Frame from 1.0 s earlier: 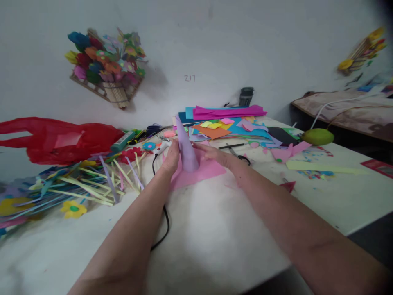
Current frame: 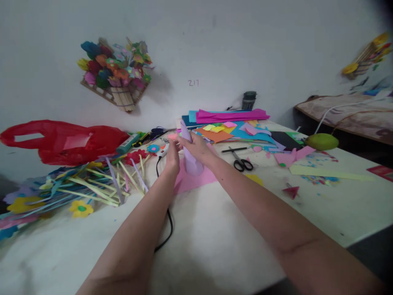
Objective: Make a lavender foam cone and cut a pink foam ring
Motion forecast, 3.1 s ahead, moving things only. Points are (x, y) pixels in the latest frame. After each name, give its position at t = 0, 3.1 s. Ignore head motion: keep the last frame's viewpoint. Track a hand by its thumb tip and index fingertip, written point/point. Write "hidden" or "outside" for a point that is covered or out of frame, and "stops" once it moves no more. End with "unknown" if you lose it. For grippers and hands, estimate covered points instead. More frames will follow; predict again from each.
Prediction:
right hand: (178, 137)/(181, 141) (222, 142)/(217, 145)

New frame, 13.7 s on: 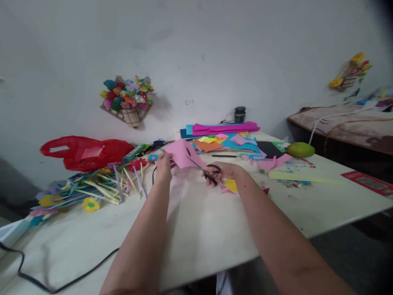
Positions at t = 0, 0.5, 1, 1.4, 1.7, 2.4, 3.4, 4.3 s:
black-handled scissors: (206, 171) (202, 175) (190, 176) (189, 173) (191, 167) (184, 174) (179, 174) (176, 173)
right hand: (202, 170)/(203, 176) (198, 173)/(199, 179) (180, 173)/(185, 180) (180, 169)/(183, 176) (182, 165)/(186, 169) (175, 176)/(184, 180) (169, 173)/(176, 177) (169, 176)/(174, 178)

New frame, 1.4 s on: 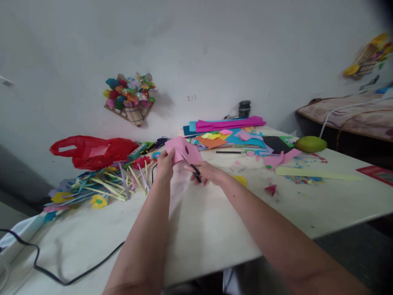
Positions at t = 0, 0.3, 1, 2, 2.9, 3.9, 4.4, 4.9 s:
black-handled scissors: (193, 170) (194, 164) (188, 171) (183, 171) stops
left hand: (175, 147)/(173, 150) (173, 141)/(170, 145) (165, 159)/(164, 156) (171, 154)/(168, 157) (162, 151)/(169, 156) (165, 153)/(173, 156) stops
right hand: (183, 166)/(187, 173) (185, 162)/(189, 166) (179, 174)/(188, 177) (173, 170)/(180, 174) (172, 173)/(178, 176) (173, 171)/(178, 174) (176, 172)/(177, 173) (173, 170)/(175, 171)

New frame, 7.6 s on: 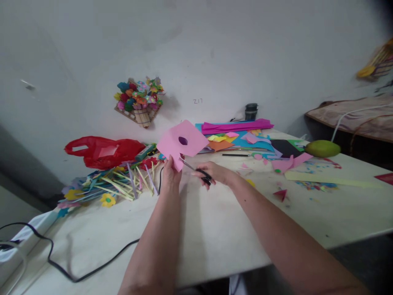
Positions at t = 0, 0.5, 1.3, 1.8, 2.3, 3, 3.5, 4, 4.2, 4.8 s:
pink foam sheet with a hole: (182, 143) (189, 143) (191, 148) (191, 148) (191, 149) (192, 150) (195, 155) (195, 155) (194, 155) (192, 151)
black-handled scissors: (197, 171) (212, 167) (215, 166) (214, 166) (212, 168) (210, 169) (209, 167) (209, 168) (209, 169) (204, 173)
left hand: (171, 155)/(170, 152) (178, 158)/(178, 153) (178, 159)/(178, 156) (176, 159)/(177, 155) (176, 159)/(177, 156) (176, 159)/(178, 156) (178, 159)/(179, 157) (178, 159)/(177, 157) (178, 159)/(177, 157) (174, 159)/(175, 156)
right hand: (190, 175)/(199, 178) (210, 171)/(213, 176) (213, 168)/(215, 174) (212, 168)/(213, 173) (209, 170)/(211, 175) (207, 170)/(209, 176) (206, 167)/(209, 174) (207, 169)/(208, 175) (207, 171)/(208, 176) (200, 175)/(206, 180)

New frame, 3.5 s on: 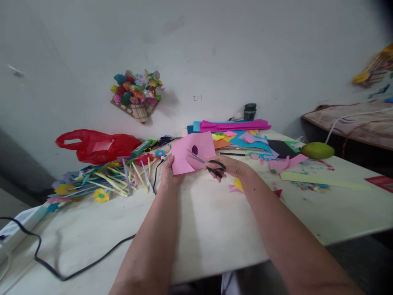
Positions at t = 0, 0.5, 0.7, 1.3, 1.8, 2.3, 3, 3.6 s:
black-handled scissors: (207, 165) (207, 167) (206, 167) (202, 171) (197, 172) (199, 168) (194, 169) (195, 169)
right hand: (204, 165)/(206, 172) (204, 167)/(205, 173) (204, 169)/(206, 174) (197, 173)/(203, 178) (189, 176)/(197, 179) (192, 171)/(199, 177) (188, 165)/(190, 173) (188, 165)/(193, 173)

